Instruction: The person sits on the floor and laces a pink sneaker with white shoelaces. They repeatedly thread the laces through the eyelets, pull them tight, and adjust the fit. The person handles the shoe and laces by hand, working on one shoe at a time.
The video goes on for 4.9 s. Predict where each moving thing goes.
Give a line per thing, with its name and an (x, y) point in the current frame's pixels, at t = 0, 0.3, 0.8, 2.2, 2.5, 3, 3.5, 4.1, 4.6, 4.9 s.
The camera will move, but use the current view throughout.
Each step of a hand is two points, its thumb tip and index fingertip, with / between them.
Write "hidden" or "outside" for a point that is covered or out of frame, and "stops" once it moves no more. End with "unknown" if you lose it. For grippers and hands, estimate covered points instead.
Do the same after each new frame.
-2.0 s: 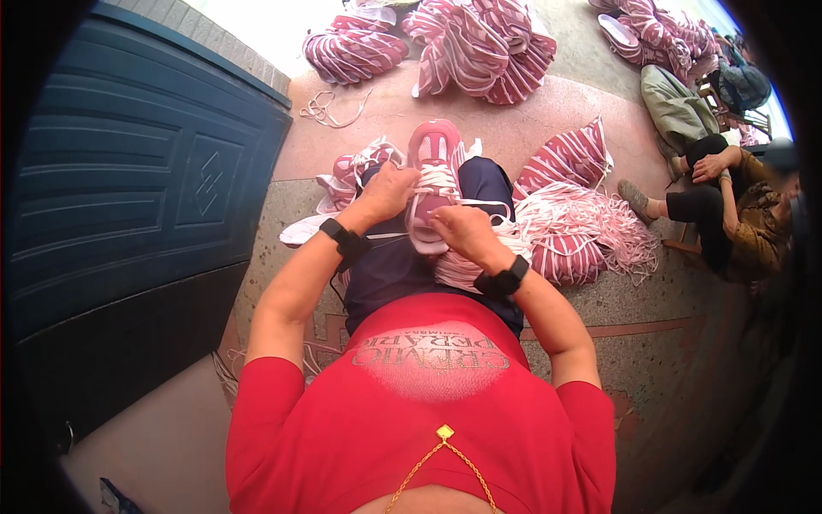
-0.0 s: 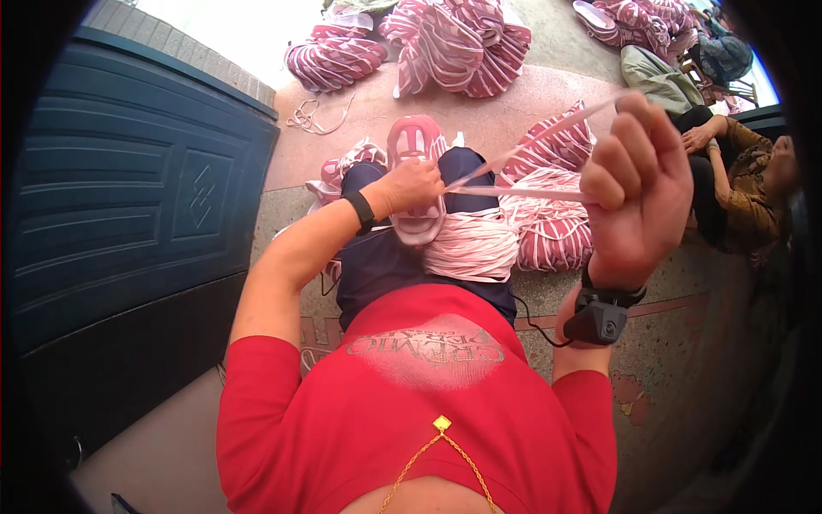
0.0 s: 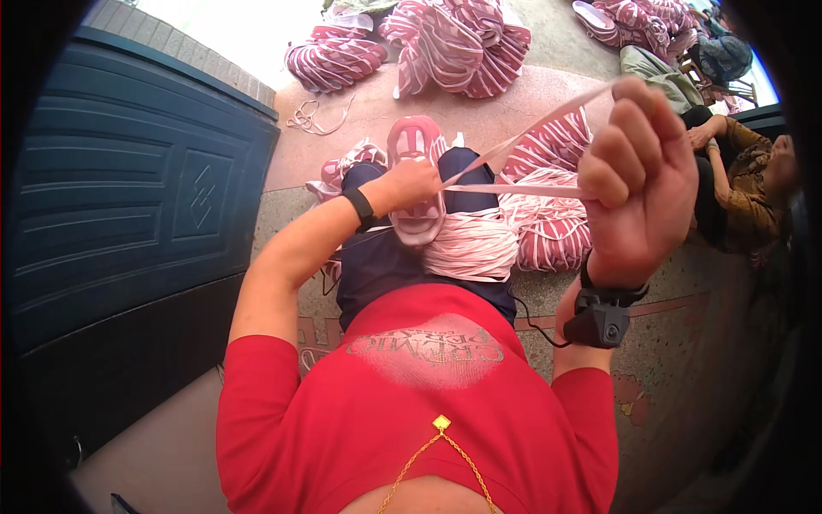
pale pink-white shoelace: (495, 180) (459, 112) (458, 182) (465, 176) (441, 142) (412, 180) (417, 179) (416, 176) stops
left hand: (428, 185)/(426, 182) (424, 159)/(422, 158) (419, 182)/(419, 180) (413, 159)/(420, 157) (434, 159)/(442, 173) (260, 133)/(264, 127) (386, 195)/(389, 194) (393, 192)/(388, 195) (399, 204)/(393, 193) (408, 176)/(406, 167)
right hand: (660, 95)/(668, 140) (671, 4)/(698, 67) (564, 126)/(558, 143) (662, 73)/(664, 106) outside/(599, 2) (540, 166)/(533, 164) (450, 188)/(453, 188) (442, 187)/(448, 184) (438, 196)/(448, 193) (444, 191)/(449, 187)

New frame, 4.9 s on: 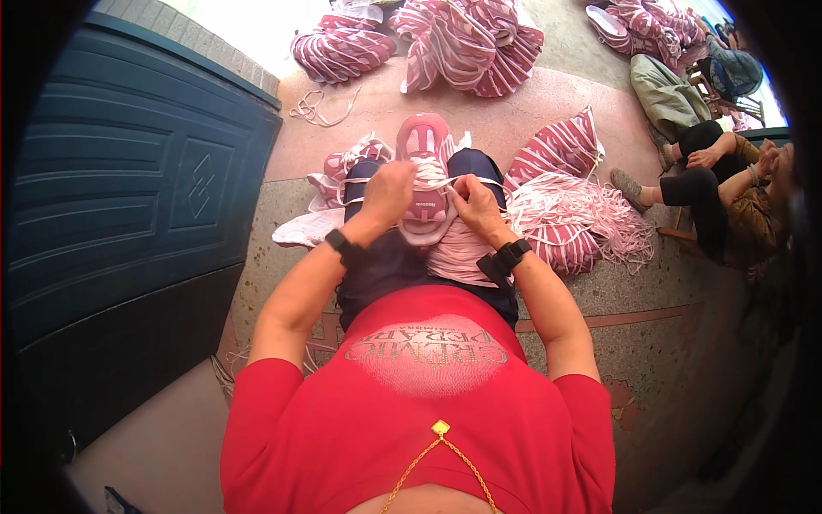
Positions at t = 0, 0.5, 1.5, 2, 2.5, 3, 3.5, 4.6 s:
left hand: (416, 176)/(414, 167) (435, 172)/(436, 147) (439, 188)/(430, 185) (438, 167)/(435, 163) (400, 175)/(405, 163) (384, 189)/(383, 188) (375, 176)/(375, 173) (397, 198)/(402, 197)
right hand: (452, 193)/(457, 189) (450, 194)/(443, 183) (453, 205)/(463, 211) (430, 210)/(444, 217) (483, 178)/(486, 175) (410, 201)/(413, 196) (464, 170)/(479, 192) (462, 197)/(461, 199)

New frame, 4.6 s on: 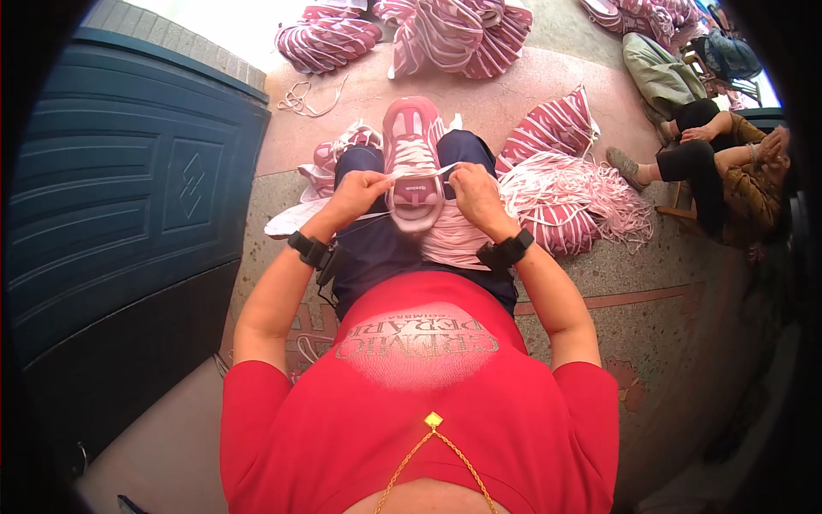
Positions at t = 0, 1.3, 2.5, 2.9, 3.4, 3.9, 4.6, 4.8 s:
pink sneaker upper: (414, 166) (411, 164) (397, 167) (390, 165) (390, 165) (390, 165) (390, 165) (414, 228)
pale pink-white shoelace: (414, 162) (411, 164) (399, 143) (395, 166) (395, 166) (395, 166) hidden hidden
pink sneaker upper: (293, 220) (293, 220) (293, 220) (293, 220) (274, 217) (281, 160) (410, 170) (418, 171)
left hand: (387, 182)/(393, 181) (394, 188)/(393, 183) (406, 119)/(409, 120) (318, 141)/(313, 138) (244, 220)/(245, 212) (269, 180)/(269, 164) (363, 197)/(355, 184) (392, 179)/(377, 173)
right hand: (454, 179)/(453, 181) (445, 181)/(440, 176) (411, 121)/(413, 118) (477, 114)/(485, 102) (490, 148)/(488, 140) (338, 163)/(348, 165) (463, 156)/(447, 148) (473, 151)/(450, 155)

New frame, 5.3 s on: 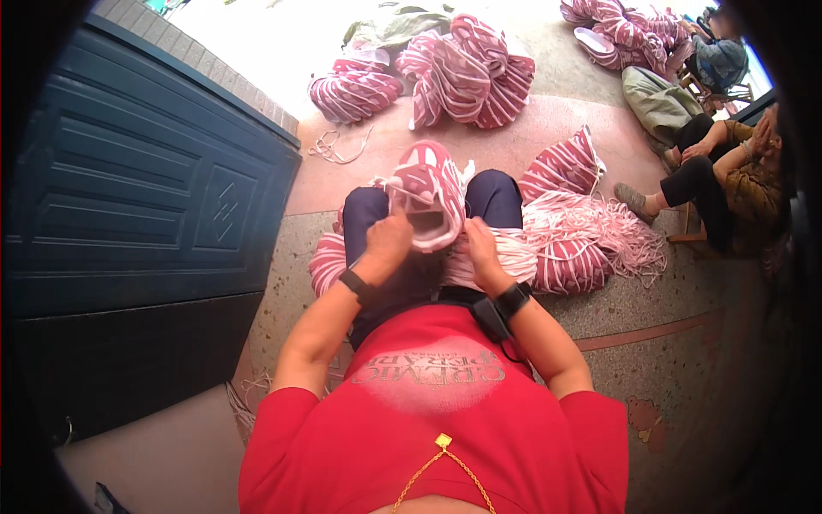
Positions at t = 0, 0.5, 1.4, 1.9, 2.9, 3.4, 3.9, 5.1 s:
pale pink-white shoelace: hidden hidden hidden hidden (472, 227) (462, 177) (454, 214) (427, 181)
left hand: (404, 220)/(394, 205) (392, 213)/(394, 218) (416, 230)/(413, 199) (410, 215)/(397, 199) (451, 230)/(460, 222) (459, 193)/(462, 202) (396, 217)/(397, 225) (415, 186)/(417, 172)
right hand: (464, 218)/(459, 216) (433, 208)/(413, 187) (453, 227)/(458, 207) (438, 222)/(451, 204) (489, 228)/(487, 226) (474, 178)/(470, 172) (522, 207)/(513, 198) (438, 185)/(443, 187)

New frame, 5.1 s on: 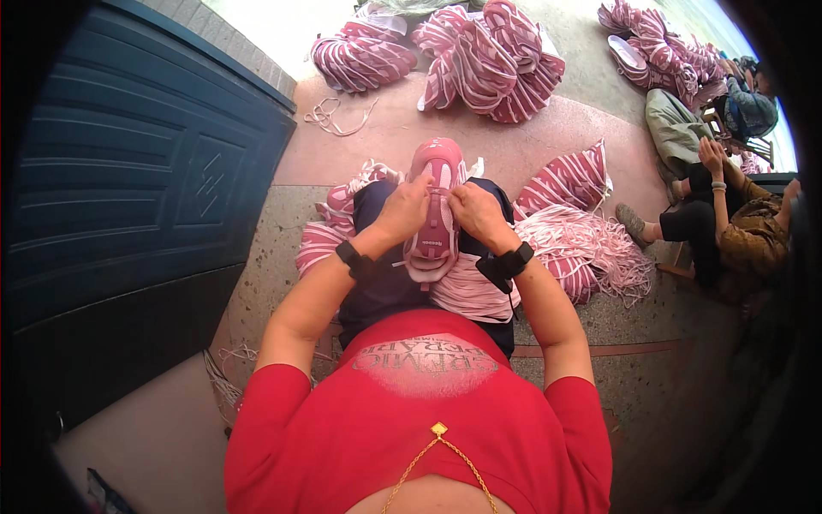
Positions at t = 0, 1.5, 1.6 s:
pale pink-white shoelace: (439, 191) (412, 192) (395, 188)
left hand: (426, 196)/(430, 180) (342, 184)/(339, 184) (306, 177)/(306, 177)
right hand: (450, 197)/(455, 199) (465, 206)/(468, 194) (473, 210)/(476, 199)

